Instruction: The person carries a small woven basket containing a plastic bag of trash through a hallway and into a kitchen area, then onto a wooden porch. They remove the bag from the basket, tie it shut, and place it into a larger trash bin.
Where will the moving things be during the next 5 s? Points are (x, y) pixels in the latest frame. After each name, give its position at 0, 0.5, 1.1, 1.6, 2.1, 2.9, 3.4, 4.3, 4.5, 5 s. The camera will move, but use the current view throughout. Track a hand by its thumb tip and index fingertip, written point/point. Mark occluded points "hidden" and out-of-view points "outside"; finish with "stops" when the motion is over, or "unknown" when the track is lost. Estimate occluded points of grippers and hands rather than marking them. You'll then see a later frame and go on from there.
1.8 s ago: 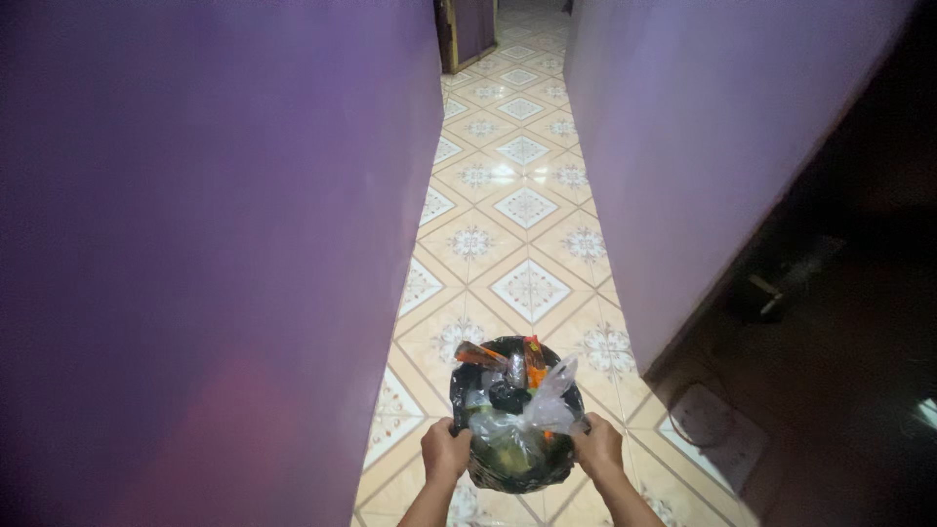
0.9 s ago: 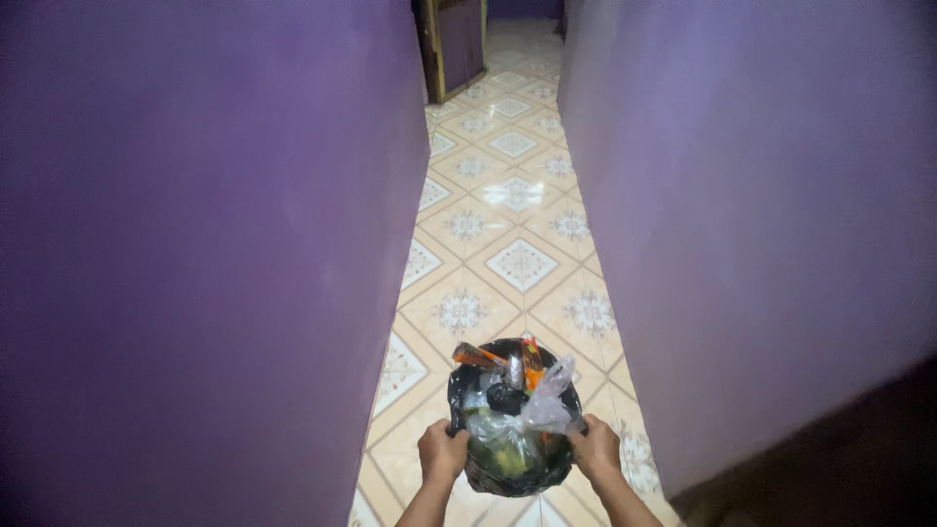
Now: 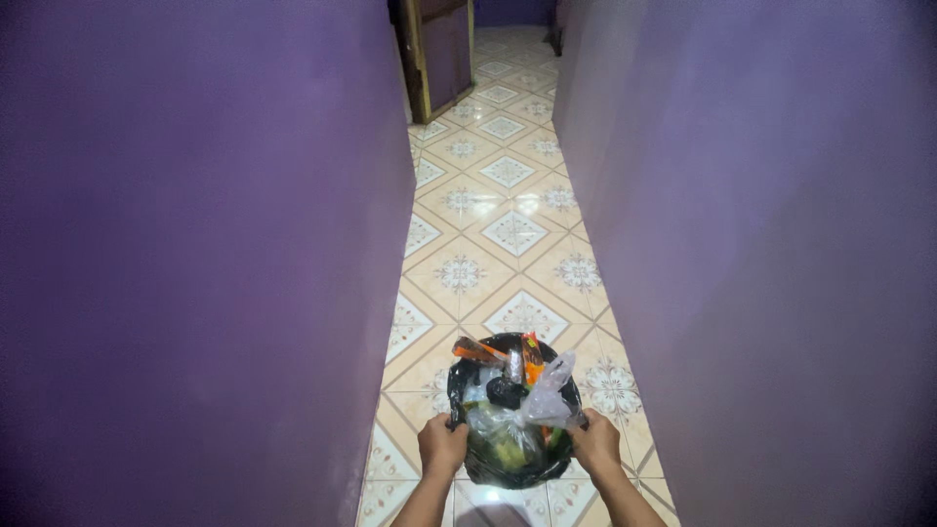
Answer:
small basket lined with a black bag of trash: (515, 410) (515, 386) (506, 374) (505, 371) (499, 359) (518, 335) (515, 334) (533, 319) (539, 317) (551, 318)
left hand: (465, 424)/(458, 426) (466, 404)/(459, 409) (458, 391)/(448, 399) (458, 385)/(451, 390) (455, 375)/(448, 382) (474, 350)/(465, 360) (473, 345)/(465, 349) (492, 329)/(484, 335) (497, 328)/(490, 333) (512, 334)/(505, 338)
right hand: (570, 425)/(573, 421) (571, 399)/(571, 396) (560, 386)/(561, 380) (554, 379)/(558, 377) (548, 366)/(552, 367) (566, 340)/(571, 342) (560, 344)/(565, 345) (579, 324)/(586, 328) (585, 326)/(591, 326) (597, 324)/(598, 318)

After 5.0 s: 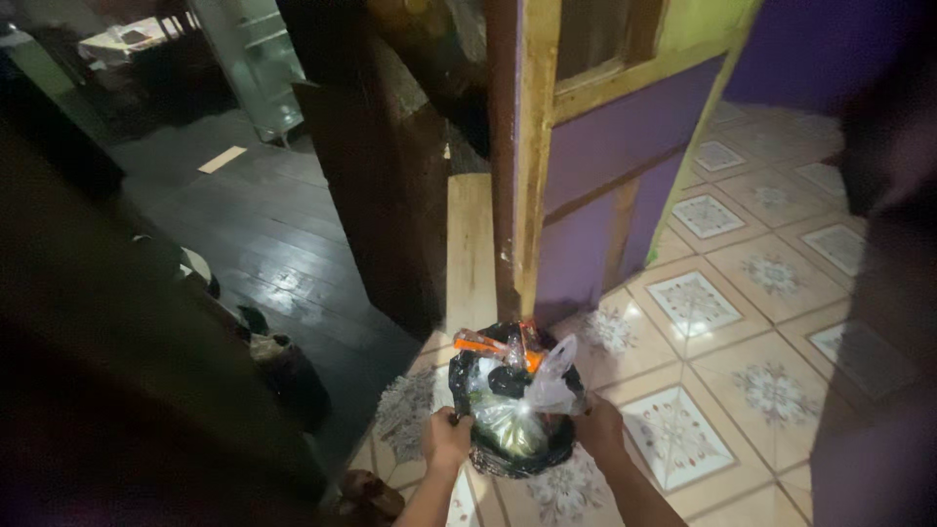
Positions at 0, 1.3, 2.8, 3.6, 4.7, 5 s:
small basket lined with a black bag of trash: (517, 400) (474, 407) (368, 393) (364, 390) (386, 366) (396, 374)
left hand: (468, 420)/(461, 422) (431, 439)/(405, 436) (339, 425)/(317, 431) (334, 421)/(312, 427) (347, 390)/(340, 397) (356, 396)/(353, 401)
right hand: (572, 411)/(575, 401) (522, 393)/(523, 378) (411, 370)/(414, 369) (409, 367)/(416, 369) (429, 359)/(432, 356) (441, 368)/(449, 368)

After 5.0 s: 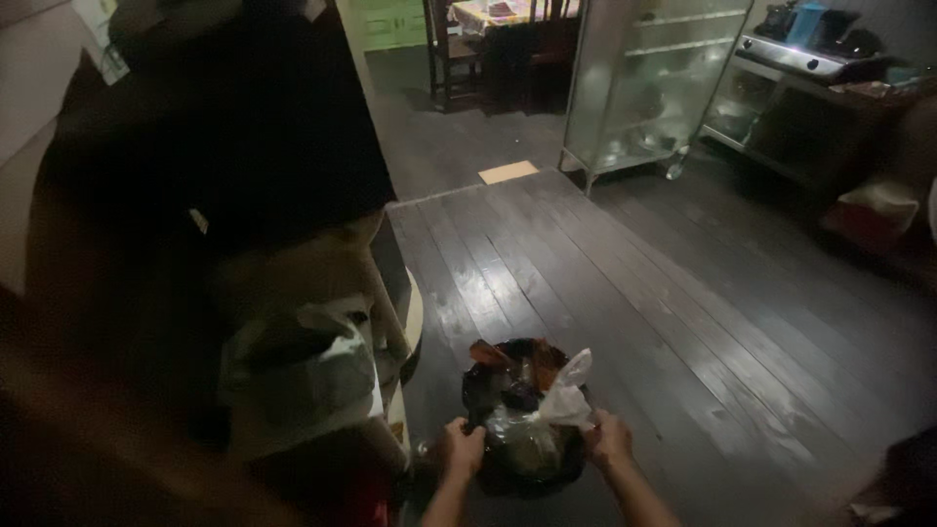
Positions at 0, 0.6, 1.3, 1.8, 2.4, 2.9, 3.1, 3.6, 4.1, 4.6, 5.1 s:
small basket lined with a black bag of trash: (527, 416) (538, 404) (543, 362) (531, 344) (527, 329) (527, 318) (525, 324) (520, 315) (504, 283) (482, 245) (468, 216)
left hand: (480, 430)/(475, 432) (490, 417)/(483, 420) (503, 376)/(501, 379) (493, 360)/(487, 365) (493, 348)/(489, 353) (493, 337)/(490, 341) (492, 343)/(487, 348) (489, 331)/(483, 337) (477, 300)/(472, 306) (458, 257)/(453, 264) (444, 227)/(440, 233)
right hand: (583, 425)/(591, 426) (596, 418)/(598, 418) (591, 365)/(589, 363) (580, 350)/(579, 345) (569, 323)/(571, 320) (565, 315)/(568, 312) (565, 319)/(568, 313) (557, 312)/(564, 311) (539, 278)/(541, 270) (516, 242)/(521, 242) (500, 215)/(501, 212)

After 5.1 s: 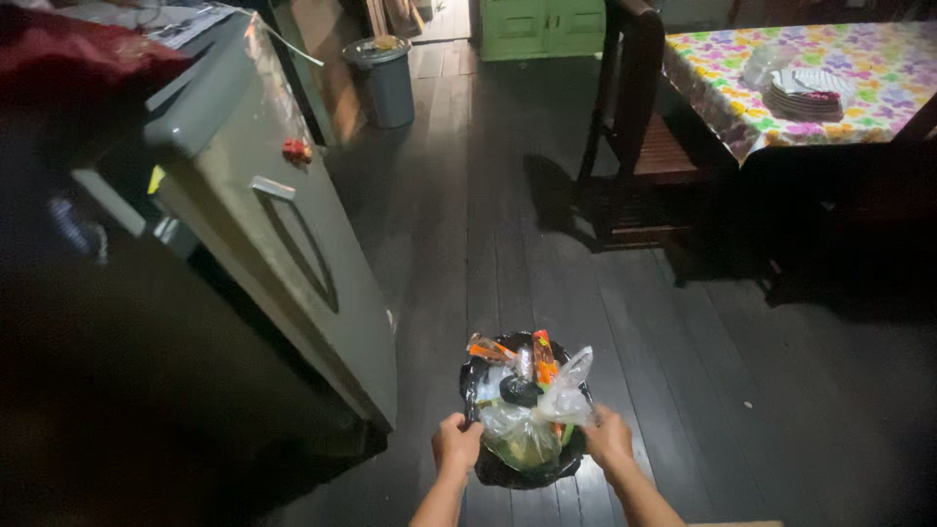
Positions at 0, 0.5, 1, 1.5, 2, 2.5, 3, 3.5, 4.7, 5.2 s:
small basket lined with a black bag of trash: (526, 408) (535, 367) (536, 323) (523, 274) (510, 247) (501, 220) (501, 188) (501, 152) (475, 98) (475, 84)
left hand: (479, 425)/(471, 429) (490, 381)/(482, 385) (495, 339)/(489, 343) (485, 284)/(481, 289) (476, 253)/(473, 258) (468, 227)/(467, 231) (471, 192)/(468, 197) (474, 158)/(471, 161) (452, 107)/(450, 110) (456, 88)/(453, 93)
right hand: (580, 423)/(585, 413) (585, 374)/(587, 361) (583, 331)/(586, 320) (564, 285)/(569, 281) (548, 256)/(554, 252) (538, 227)/(543, 224) (534, 192)/(539, 190) (533, 156)/(537, 157) (504, 97)/(508, 95) (503, 85)/(508, 86)

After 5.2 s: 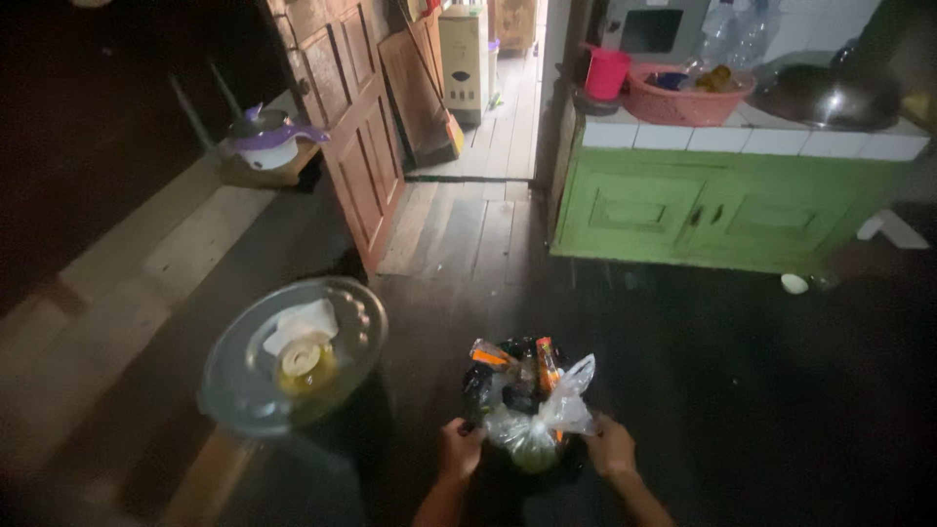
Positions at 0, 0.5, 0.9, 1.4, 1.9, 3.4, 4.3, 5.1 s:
small basket lined with a black bag of trash: (527, 413) (538, 346) (550, 304) (548, 284) (538, 252) (523, 183) (517, 156) (530, 134)
left hand: (488, 422)/(481, 429) (495, 348)/(482, 342) (507, 304)/(505, 307) (507, 273)/(504, 278) (500, 244)/(497, 245) (490, 175)/(487, 177) (487, 147)/(485, 149) (502, 132)/(499, 136)
right hand: (582, 429)/(591, 423) (588, 363)/(590, 360) (595, 323)/(599, 320) (588, 308)/(595, 314) (572, 271)/(579, 275) (548, 194)/(552, 197) (538, 169)/(541, 171) (555, 140)/(563, 143)

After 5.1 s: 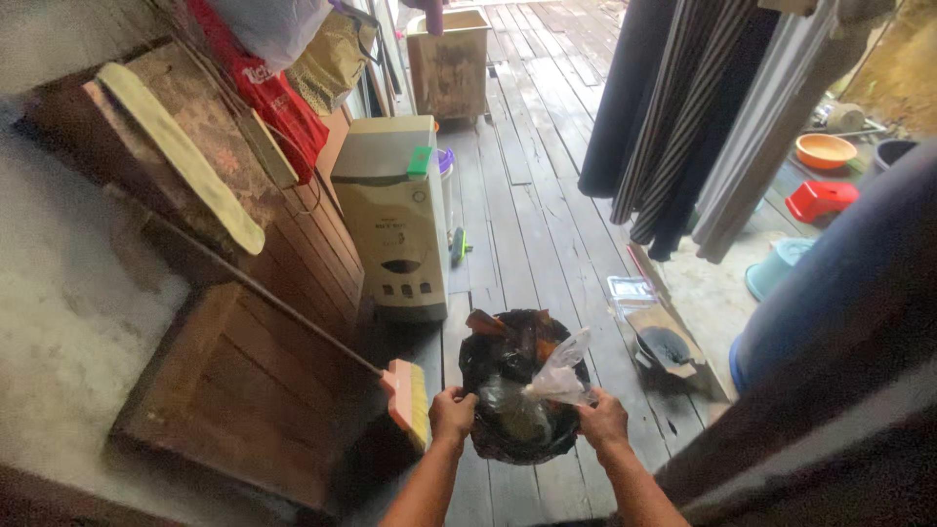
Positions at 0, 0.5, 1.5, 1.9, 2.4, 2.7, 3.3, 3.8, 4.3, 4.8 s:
small basket lined with a black bag of trash: (523, 386) (521, 344) (522, 269) (514, 246) (498, 226) (499, 224) (509, 225) (507, 243) (505, 259) (498, 274)
left hand: (473, 396)/(467, 393) (478, 354)/(472, 352) (487, 283)/(484, 285) (481, 260)/(479, 263) (468, 238)/(467, 241) (468, 237)/(467, 239) (484, 247)/(483, 250) (483, 258)/(479, 263) (483, 276)/(479, 279) (479, 291)/(474, 295)
right hand: (574, 401)/(585, 391) (565, 352)/(571, 351) (560, 271)/(563, 271) (551, 245)/(553, 243) (533, 229)/(536, 229) (533, 222)/(534, 223) (543, 215)/(542, 217) (544, 240)/(544, 238) (537, 258)/(541, 256) (528, 271)/(530, 269)

